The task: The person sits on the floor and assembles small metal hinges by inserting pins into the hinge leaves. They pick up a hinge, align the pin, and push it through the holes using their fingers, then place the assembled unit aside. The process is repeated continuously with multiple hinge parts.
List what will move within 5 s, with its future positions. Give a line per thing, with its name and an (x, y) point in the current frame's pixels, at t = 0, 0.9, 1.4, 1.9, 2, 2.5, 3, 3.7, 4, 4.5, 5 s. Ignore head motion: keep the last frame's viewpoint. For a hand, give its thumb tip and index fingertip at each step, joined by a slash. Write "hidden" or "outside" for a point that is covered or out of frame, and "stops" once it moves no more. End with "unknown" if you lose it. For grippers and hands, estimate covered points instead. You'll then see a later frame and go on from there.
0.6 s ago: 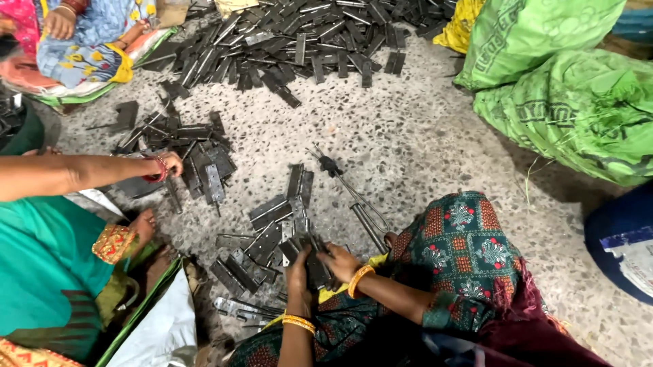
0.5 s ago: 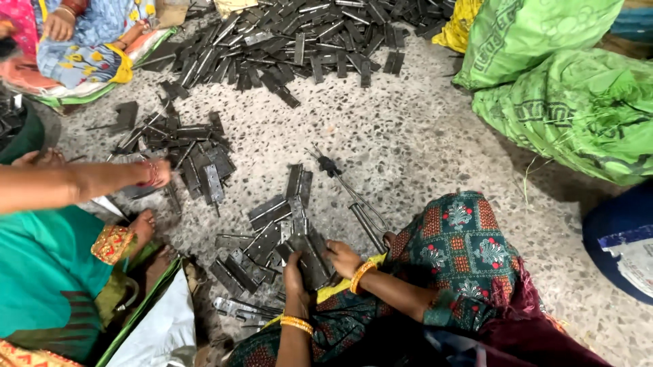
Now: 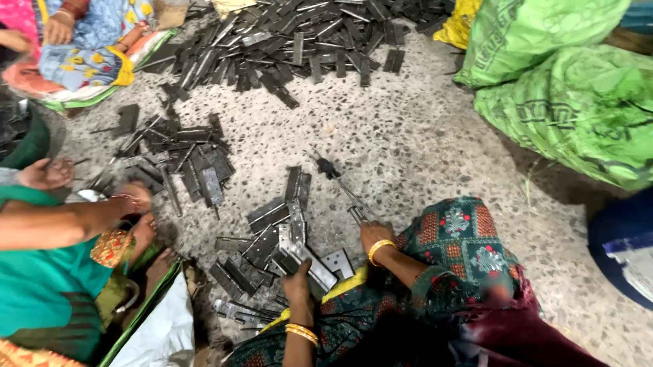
stack of dark metal hinges: (304, 265) (318, 262) (301, 269) (160, 330) hidden hidden hidden hidden hidden hidden hidden
thick steel punch rod: (362, 221) (329, 253) (349, 223) stops
bunch of steel hinges: hidden hidden hidden hidden hidden hidden (229, 271) (252, 256) (242, 264) (239, 261) (252, 266)
dark folded metal hinge: (303, 190) (303, 190) (303, 190) (303, 190) (303, 190) (303, 190) (303, 190) (303, 190) (300, 188) (309, 205) (317, 235)
left hand: (308, 258)/(295, 268) (333, 261)/(311, 257) (295, 262)/(299, 272) (173, 322)/(177, 306) (152, 335)/(153, 317) (137, 294)/(140, 278) (215, 271)/(216, 270) (252, 254)/(248, 257) (236, 257)/(230, 275) (234, 256)/(225, 275) (255, 258)/(248, 265)
right hand: (367, 232)/(366, 225) (344, 268)/(331, 248) (353, 240)/(351, 228) (351, 244)/(349, 237) (349, 243)/(347, 237) (344, 246)/(344, 238) (264, 254)/(255, 247) (248, 230)/(247, 225) (298, 185)/(303, 178) (314, 201)/(316, 188) (322, 247)/(330, 240)

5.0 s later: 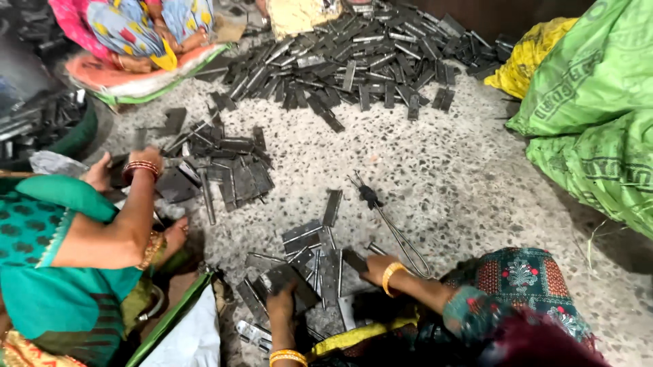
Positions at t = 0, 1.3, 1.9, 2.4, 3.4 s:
bunch of steel hinges: (287, 287) (266, 282) (274, 285) (269, 282) (291, 270)
left hand: (292, 280)/(281, 285) (248, 282)/(259, 269) (274, 281)/(264, 287) (262, 276)/(254, 280) (286, 262)/(286, 271)
right hand: (361, 275)/(368, 269) (318, 233)/(316, 226) (308, 229)/(307, 229) (304, 225)/(309, 219) (314, 264)/(305, 254)

